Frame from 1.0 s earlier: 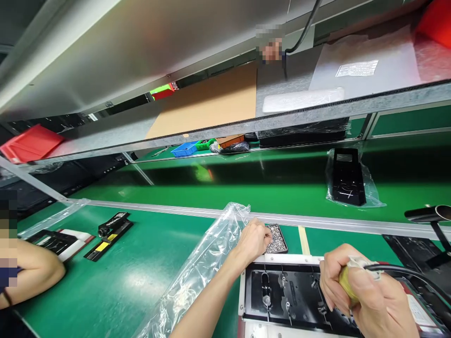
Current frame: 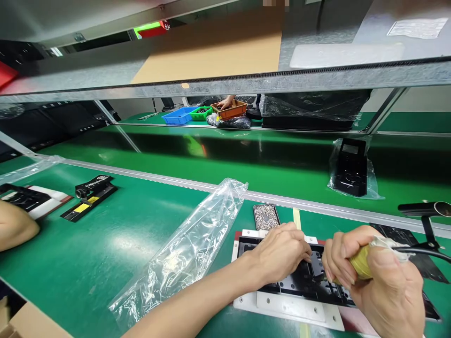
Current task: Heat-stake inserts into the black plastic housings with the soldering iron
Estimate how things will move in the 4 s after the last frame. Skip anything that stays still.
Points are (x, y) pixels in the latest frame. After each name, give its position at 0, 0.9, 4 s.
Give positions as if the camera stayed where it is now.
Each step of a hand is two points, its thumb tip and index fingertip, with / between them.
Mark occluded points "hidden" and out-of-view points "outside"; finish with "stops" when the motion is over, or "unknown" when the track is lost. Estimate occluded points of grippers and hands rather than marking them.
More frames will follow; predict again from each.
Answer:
left hand: (305, 253)/(308, 263) (298, 261)/(304, 263) unknown

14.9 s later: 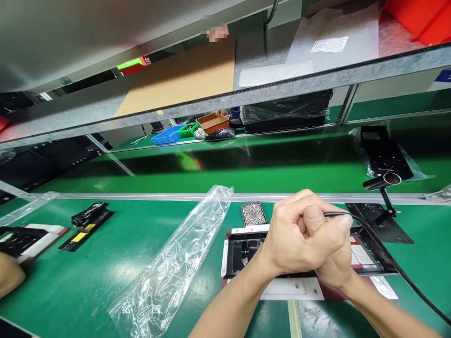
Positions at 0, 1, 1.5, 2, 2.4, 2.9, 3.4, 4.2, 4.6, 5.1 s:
soldering iron with yellow grip: (314, 230) (306, 233) stops
left hand: (357, 219)/(348, 227) (343, 219)/(329, 227) (337, 225)/(335, 226) (342, 223)/(336, 228) (337, 222)/(332, 226) (339, 226)/(334, 228) (341, 227)/(333, 228) (338, 228)/(332, 227) (336, 229)/(331, 229) (331, 229)/(331, 226)
right hand: (293, 207)/(308, 241) (284, 210)/(303, 241) (285, 215)/(307, 246) (286, 213)/(304, 249) (290, 212)/(301, 247) (292, 218)/(307, 248) unknown

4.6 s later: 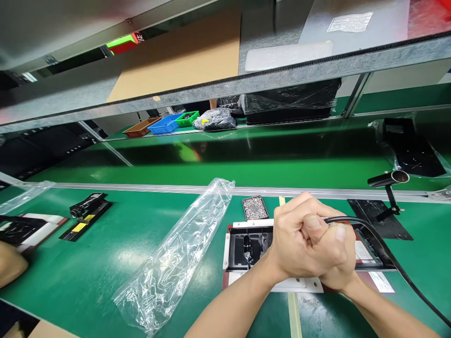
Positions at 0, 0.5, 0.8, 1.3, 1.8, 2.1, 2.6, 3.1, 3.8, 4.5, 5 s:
soldering iron with yellow grip: (315, 236) (315, 236) (315, 235) (316, 235) (315, 235) (315, 235) (315, 235) (316, 237) (317, 237) (306, 243) (304, 242)
left hand: (348, 231)/(341, 230) (342, 230)/(342, 227) (346, 230)/(342, 229) (341, 228)/(342, 229) (347, 228)/(344, 228) (348, 226)/(344, 229) (342, 229)/(343, 229) (342, 231)/(342, 230) (349, 235)/(347, 229) (228, 220)/(236, 214) (242, 234)/(247, 230)
right hand: (290, 221)/(310, 248) (293, 218)/(312, 248) (294, 218)/(316, 249) (296, 218)/(313, 249) (297, 218)/(314, 248) (298, 216)/(314, 245) (297, 216)/(318, 248) (297, 218)/(313, 248) (292, 221)/(316, 251) (314, 206)/(317, 243) (311, 203)/(317, 242)

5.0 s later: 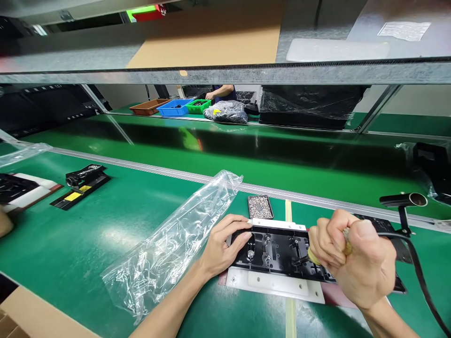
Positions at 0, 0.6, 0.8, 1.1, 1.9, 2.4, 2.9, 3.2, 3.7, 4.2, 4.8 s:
soldering iron with yellow grip: (331, 251) (327, 251) (328, 251) (327, 250) (327, 251) (326, 249) (326, 249) (325, 250) (331, 252) (362, 250) (350, 249)
left hand: (249, 231)/(253, 228) (254, 240)/(255, 230) stops
right hand: (350, 211)/(343, 253) (351, 213)/(343, 257) (352, 214)/(344, 259) (350, 213)/(341, 257) (349, 213)/(340, 257) (350, 213)/(343, 259) (348, 212)/(342, 258) (344, 212)/(340, 258) (348, 216)/(343, 259) (404, 206)/(383, 252) (376, 206)/(370, 249)

